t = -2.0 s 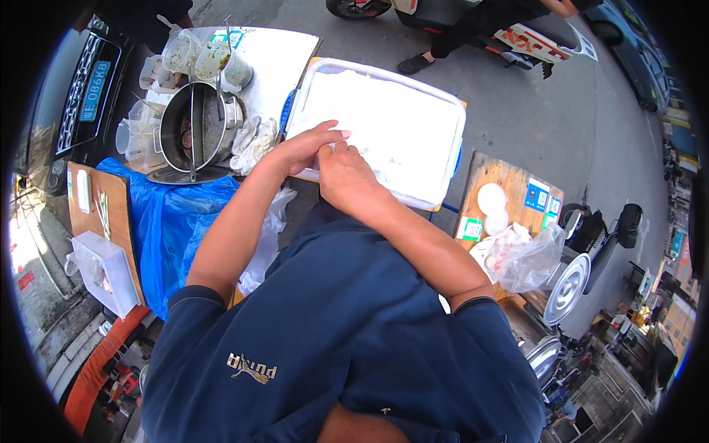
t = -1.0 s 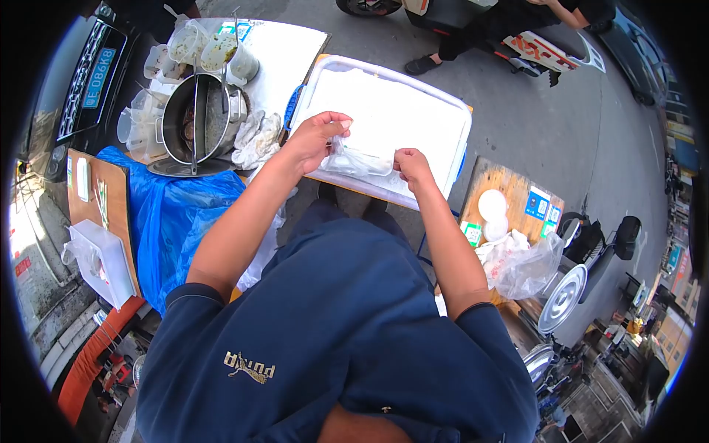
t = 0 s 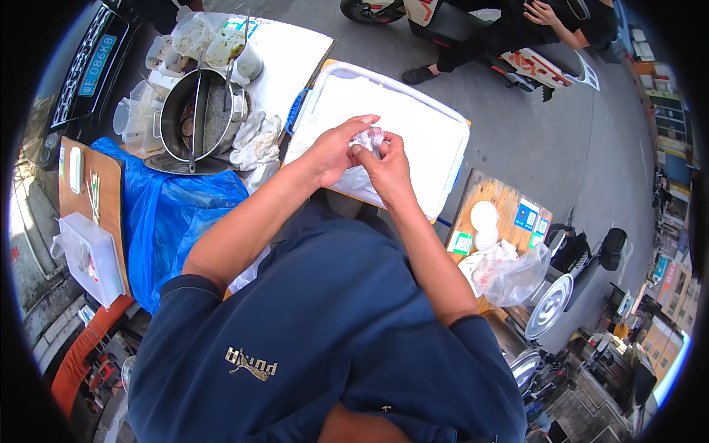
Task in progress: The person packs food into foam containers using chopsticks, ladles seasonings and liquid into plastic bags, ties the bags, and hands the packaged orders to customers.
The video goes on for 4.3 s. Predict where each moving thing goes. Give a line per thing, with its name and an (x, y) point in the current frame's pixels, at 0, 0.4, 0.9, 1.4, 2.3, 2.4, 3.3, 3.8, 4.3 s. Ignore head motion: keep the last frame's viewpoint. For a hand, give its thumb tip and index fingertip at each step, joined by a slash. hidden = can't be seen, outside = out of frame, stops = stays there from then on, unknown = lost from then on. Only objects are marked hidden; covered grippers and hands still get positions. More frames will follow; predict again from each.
clear plastic bag with white foam container: (361, 166) (398, 161) (515, 106) (531, 93) (534, 44) (534, 44) (534, 44) hidden hidden
large blue plastic bag liner: (164, 219) (164, 219) (164, 219) (164, 219) (164, 219) (164, 219) (164, 277) (191, 263) (179, 288)
left hand: (373, 125)/(382, 122) (360, 145)/(373, 142) (315, 205)/(320, 205) (351, 226)/(353, 224) (314, 270)/(315, 266) (286, 281)/(283, 275) (173, 329)/(157, 321) (213, 346)/(210, 341) (244, 358)/(238, 349)
right hand: (363, 148)/(378, 139) (419, 131)/(433, 122) (529, 84)/(536, 79) (543, 73)/(551, 66) (435, 130)/(436, 126) (406, 153)/(408, 148) (196, 255)/(196, 250) (254, 272)/(258, 270) (271, 255)/(275, 250)

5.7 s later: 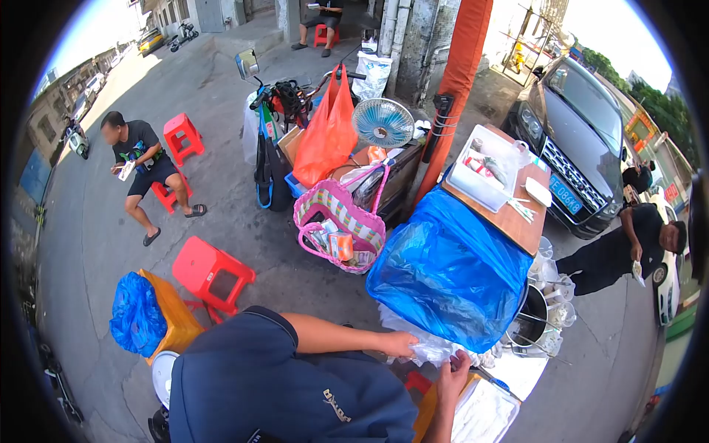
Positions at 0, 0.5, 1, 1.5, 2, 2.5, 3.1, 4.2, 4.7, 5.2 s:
small clear plastic bag: (430, 350) (419, 328) (412, 323) (418, 326) (412, 324) (434, 328) (437, 361) (509, 366) (504, 355) (500, 356)
left hand: (414, 357)/(417, 353) (414, 340)/(418, 331) (404, 316)/(406, 320) (410, 317)/(408, 325) (413, 325)/(405, 318) (428, 337)/(426, 333) (451, 334)/(453, 336) (519, 351)/(513, 348) (510, 345)/(511, 346) (507, 345)/(505, 346)
right hand: (451, 359)/(457, 354) (416, 337)/(414, 341) (445, 332)/(437, 330) (423, 328)/(422, 325) (417, 327)/(416, 324) (440, 327)/(435, 326) (431, 381)/(445, 380) (509, 382)/(511, 377) (518, 309)/(519, 303) (525, 302)/(527, 301)

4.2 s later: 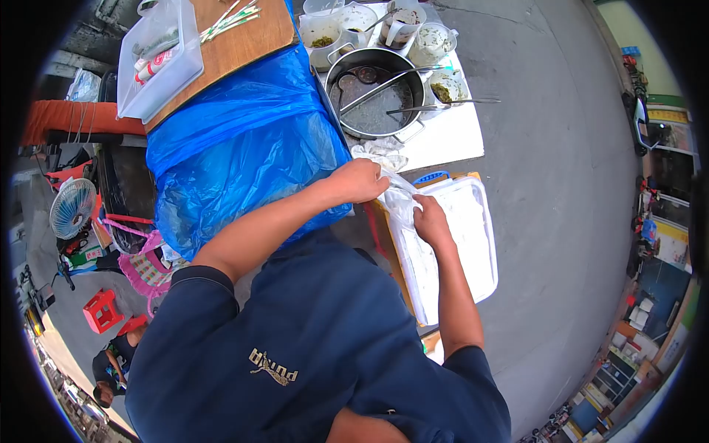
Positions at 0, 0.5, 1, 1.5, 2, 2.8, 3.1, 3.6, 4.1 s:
small clear plastic bag: (398, 196) (380, 186) (377, 187) (379, 178) (386, 170) (388, 166) (387, 162) (384, 170) (380, 165)
long-handled metal ladle: hidden (335, 87) (345, 84) (380, 74) (372, 85) (375, 85) (399, 97) (420, 170) (418, 171)
left hand: (384, 178)/(377, 176) (376, 165)/(382, 161) (376, 165)/(376, 163) (371, 162)/(373, 160) (369, 156)/(373, 152) (371, 155)/(373, 141) (371, 150)/(367, 127) (373, 154)/(367, 130) (367, 157)/(368, 129)
right hand: (420, 205)/(419, 194) (346, 113)/(340, 104) (348, 95)/(349, 90) (391, 71)/(391, 67) (389, 81)/(386, 82) (404, 83)/(400, 84) (439, 101)/(432, 101) (445, 179)/(439, 174) (437, 189)/(435, 181)

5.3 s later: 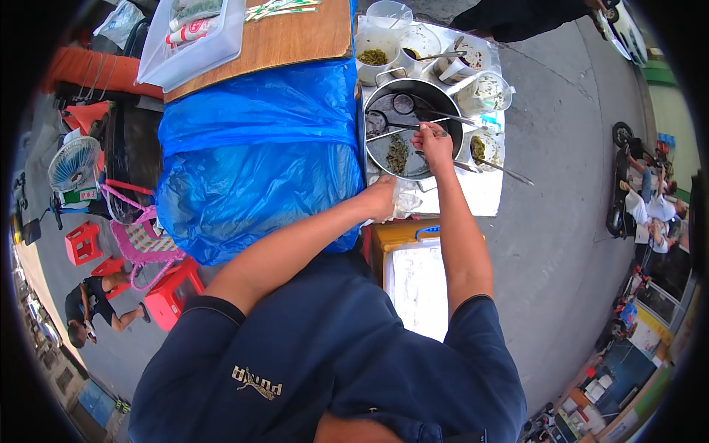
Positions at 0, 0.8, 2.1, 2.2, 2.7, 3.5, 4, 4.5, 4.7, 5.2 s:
small clear plastic bag: (403, 200) (401, 205) (389, 190) (393, 195) (401, 200) (402, 203) (396, 206) (399, 204) stops
long-handled metal ladle: (402, 126) (440, 158) (456, 249) (465, 239) (430, 126) (429, 148) (445, 235) (447, 223) (443, 172) (409, 128)
left hand: (389, 209)/(394, 175) (389, 202)/(395, 171) (377, 194)/(389, 167) (380, 197)/(392, 171) (390, 202)/(396, 173) (401, 208)/(400, 177) (389, 201)/(393, 170) stops
right hand: (425, 122)/(422, 122) (478, 169)/(471, 166) (466, 262)/(460, 256) (476, 254)/(469, 248) (444, 140)/(441, 135) (458, 164)/(453, 160) (461, 254)/(457, 245) (467, 249)/(464, 240) (471, 196)/(466, 189) (423, 140)/(424, 137)

